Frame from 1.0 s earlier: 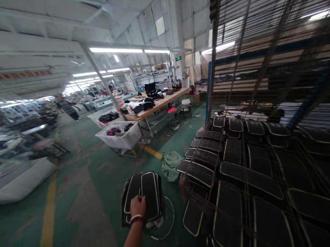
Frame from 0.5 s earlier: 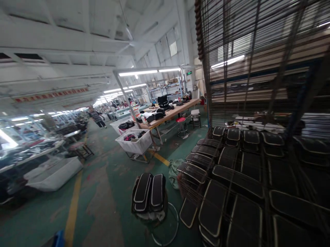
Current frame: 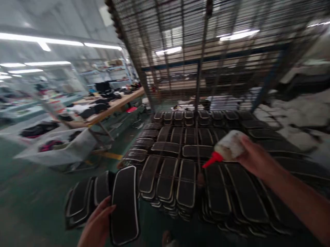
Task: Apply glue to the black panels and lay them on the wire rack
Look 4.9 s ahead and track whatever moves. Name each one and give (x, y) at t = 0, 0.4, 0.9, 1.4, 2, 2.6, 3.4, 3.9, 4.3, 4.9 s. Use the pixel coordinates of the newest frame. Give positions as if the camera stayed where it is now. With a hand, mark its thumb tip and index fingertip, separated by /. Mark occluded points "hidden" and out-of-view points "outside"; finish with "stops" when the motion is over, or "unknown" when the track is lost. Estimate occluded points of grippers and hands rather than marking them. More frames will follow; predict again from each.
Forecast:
black panel with white edging: (124, 204) (162, 174) (166, 183) (162, 192) (165, 190) (161, 191) (161, 184) (160, 181) (161, 175) (161, 176)
white glue bottle with red nozzle: (228, 148) (219, 134) (217, 130) (215, 137) (206, 137) (214, 138) (215, 139) (221, 145) (225, 144) (214, 152)
left hand: (117, 206)/(116, 198) (158, 167)/(159, 159) (160, 175)/(167, 168) (156, 179)/(163, 174) (160, 181)/(167, 174) (155, 181)/(163, 173) unknown
right hand: (238, 136)/(228, 141) (233, 119)/(224, 130) (219, 124)/(223, 117) (222, 124)/(222, 129) (198, 131)/(216, 130) (216, 128)/(221, 131) (215, 132)/(220, 131) (224, 138)/(227, 136) (232, 135)/(232, 139) (218, 146)/(223, 146)

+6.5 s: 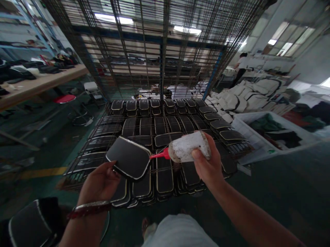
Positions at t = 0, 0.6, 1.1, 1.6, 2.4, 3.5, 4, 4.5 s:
black panel with white edging: (129, 157) (130, 155) (126, 144) (136, 150) (135, 177) (142, 180) (142, 181) (139, 179)
white glue bottle with red nozzle: (186, 148) (188, 149) (170, 158) (161, 162) (168, 160) (195, 125) (194, 144) (191, 164)
left hand: (116, 164)/(111, 160) (119, 163)/(112, 158) (129, 154)/(125, 150) (149, 164)/(149, 161) (136, 184)/(137, 168) (139, 184)/(143, 167) (143, 182)/(142, 166) (139, 175)/(139, 162)
right hand: (193, 151)/(197, 134) (194, 155)/(199, 136) (181, 149)/(173, 149) (175, 149)/(164, 150) (171, 143)/(165, 146) (203, 117)/(200, 116) (199, 140)/(196, 130) (200, 168)/(194, 140)

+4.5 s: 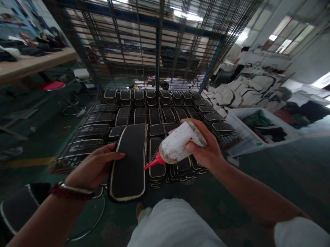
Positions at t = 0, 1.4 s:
black panel with white edging: (129, 161) (141, 154)
white glue bottle with red nozzle: (178, 144) (162, 124)
left hand: (129, 157)/(130, 146) (133, 156)/(138, 140)
right hand: (186, 147)/(183, 123) (162, 123)/(169, 115)

